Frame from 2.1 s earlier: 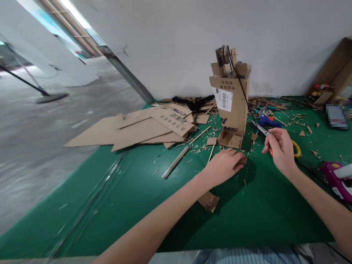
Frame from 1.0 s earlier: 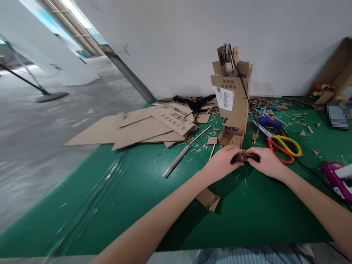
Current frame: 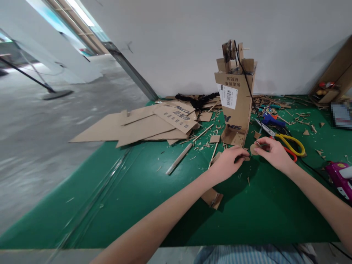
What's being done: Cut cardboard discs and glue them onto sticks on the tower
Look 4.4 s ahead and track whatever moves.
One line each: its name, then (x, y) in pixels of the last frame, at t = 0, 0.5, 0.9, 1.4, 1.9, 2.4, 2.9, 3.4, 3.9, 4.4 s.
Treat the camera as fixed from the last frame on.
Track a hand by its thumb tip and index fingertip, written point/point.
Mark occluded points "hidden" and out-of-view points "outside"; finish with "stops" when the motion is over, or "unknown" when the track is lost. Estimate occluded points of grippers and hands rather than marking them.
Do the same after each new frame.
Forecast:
larger cardboard disc: (255, 149) (252, 146) (251, 146) (255, 142) (254, 143) (254, 143) (254, 143) (248, 150) (243, 159) (243, 160)
left hand: (242, 158)/(249, 159) (244, 160)/(246, 150) (242, 159)/(246, 148) (250, 166)/(252, 159) (249, 168)/(251, 159) (246, 166)/(250, 153) (243, 164)/(248, 158) (244, 165)/(243, 152) (240, 163)/(245, 150) (240, 166)/(245, 157)
right hand: (254, 149)/(254, 146) (255, 149)/(252, 143) (255, 150)/(252, 144) (257, 145)/(256, 139) (257, 146)/(256, 140) (257, 146)/(257, 141) (256, 147)/(256, 142) (251, 155)/(250, 148) (249, 162)/(244, 159) (251, 164)/(245, 162)

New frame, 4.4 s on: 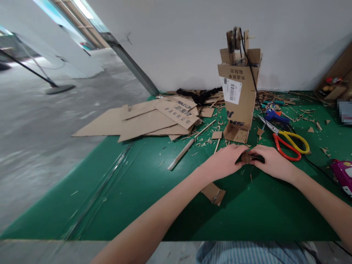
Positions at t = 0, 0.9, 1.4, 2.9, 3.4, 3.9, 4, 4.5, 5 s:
scissors with red and yellow handles: (285, 139) (285, 139) (285, 139) (285, 139) (285, 139) (285, 139) (285, 139) (283, 137) (310, 112)
left hand: (243, 163)/(247, 154) (245, 162)/(247, 162) (246, 163)/(249, 159) (266, 139)/(271, 134) (258, 140)/(275, 128) (253, 137)/(254, 121) (251, 141)/(250, 126) (253, 148)/(253, 145) (248, 148)/(247, 157)
right hand: (253, 161)/(247, 159) (256, 125)/(251, 141) (250, 138)/(246, 151) (237, 145)/(237, 143) (239, 145)/(238, 144) (248, 133)/(240, 147) (256, 128)/(250, 134) (289, 144)/(286, 133) (303, 122)/(315, 101)

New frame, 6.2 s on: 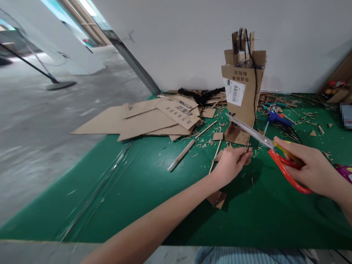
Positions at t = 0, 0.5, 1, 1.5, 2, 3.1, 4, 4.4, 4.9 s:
scissors with red and yellow handles: (275, 149) (285, 144) (289, 138) (292, 147) stops
larger cardboard disc: hidden hidden (251, 159) (254, 152) (253, 145) (255, 141) (253, 138) (248, 138) hidden
smaller cardboard disc: hidden hidden hidden (254, 153) (253, 145) (254, 141) (252, 138) hidden hidden
short thin wooden stick: (248, 147) (248, 147) (241, 144) (246, 149) (247, 150) hidden hidden hidden hidden
left hand: (249, 152)/(247, 162) (249, 152)/(247, 161) (245, 144)/(246, 142) (244, 146)/(243, 143) (252, 151)/(251, 150) (257, 137)/(255, 143) (251, 135)/(252, 139) (247, 133)/(250, 140) (249, 134)/(250, 143)
right hand: (280, 163)/(268, 143) (287, 159)/(281, 136) (291, 146)/(291, 134) (273, 155)/(269, 135) (255, 153)/(248, 143) (287, 180)/(276, 180) (250, 127)/(254, 144) (248, 129)/(251, 148) (247, 130)/(250, 148)

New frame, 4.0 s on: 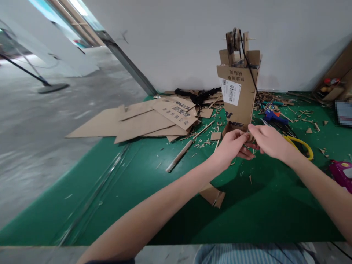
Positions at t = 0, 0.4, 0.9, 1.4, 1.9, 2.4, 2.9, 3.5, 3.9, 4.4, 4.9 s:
left hand: (248, 134)/(249, 138) (244, 132)/(247, 139) (246, 133)/(247, 141) (249, 132)/(247, 142) (250, 133)/(249, 142) (250, 132)/(248, 141) (251, 132)/(247, 142) (249, 132)/(249, 137) (248, 131)/(247, 135) (248, 133)/(246, 137) (247, 139)/(245, 144)
right hand: (247, 126)/(251, 142) (245, 128)/(248, 147) (244, 129)/(248, 147) (245, 128)/(249, 148) (247, 128)/(251, 148) (247, 128)/(250, 147) (246, 127)/(249, 147) (247, 129)/(250, 146) (246, 126)/(248, 147) (247, 129)/(249, 148) (244, 134)/(246, 152)

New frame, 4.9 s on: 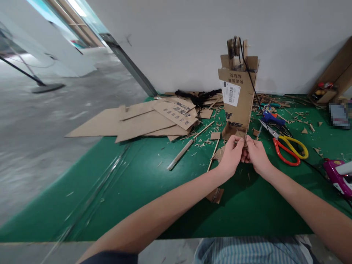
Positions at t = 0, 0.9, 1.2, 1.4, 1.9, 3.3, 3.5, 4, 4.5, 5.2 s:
larger cardboard disc: (245, 142) (248, 139) (249, 142) (249, 143) (250, 147) (240, 140) (238, 139) (247, 152) (252, 154) (252, 154)
left hand: (245, 138)/(243, 143) (249, 148)/(255, 148) (251, 154)/(256, 150) (252, 156)/(257, 150) (255, 165)/(255, 153) (240, 145)/(241, 135) (238, 142)/(240, 132) (241, 155)/(248, 152) (251, 155)/(250, 151) (255, 152)/(249, 152)
right hand: (243, 133)/(244, 150) (248, 136)/(247, 138) (251, 133)/(248, 141) (251, 134)/(249, 142) (249, 134)/(249, 145) (252, 130)/(252, 137) (260, 125)/(260, 139) (265, 123)/(269, 141) (258, 133)/(262, 149) (266, 128)/(268, 151)

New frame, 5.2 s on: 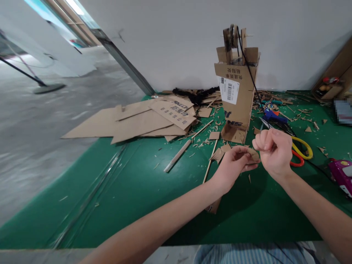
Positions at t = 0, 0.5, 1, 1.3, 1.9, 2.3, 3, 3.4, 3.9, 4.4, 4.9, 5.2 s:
larger cardboard disc: (254, 155) (253, 157) (252, 158) (252, 160) (249, 160) (227, 140) (228, 144) (228, 145) (229, 146) (229, 144) hidden hidden
short thin wooden stick: hidden hidden hidden hidden hidden (232, 134) (237, 142) stops
left hand: (256, 153)/(251, 153) (258, 154)/(253, 156) (260, 157)/(256, 156) (262, 157)/(257, 159) (260, 155)/(255, 160) (229, 132)/(231, 132) (232, 139)/(235, 136) (233, 140)/(236, 138) (233, 142)/(236, 137) (234, 141)/(236, 133) (232, 142)/(236, 134) (230, 147)/(236, 135)
right hand: (270, 129)/(271, 153) (265, 133)/(263, 158) (262, 135)/(264, 158) (256, 136)/(258, 159) (251, 144)/(256, 163) (243, 144)/(233, 140) (238, 142)/(247, 144) (242, 147)/(243, 150) (240, 142)/(249, 145) (244, 145)/(243, 147) (239, 143)/(247, 146) (245, 149)/(242, 151)

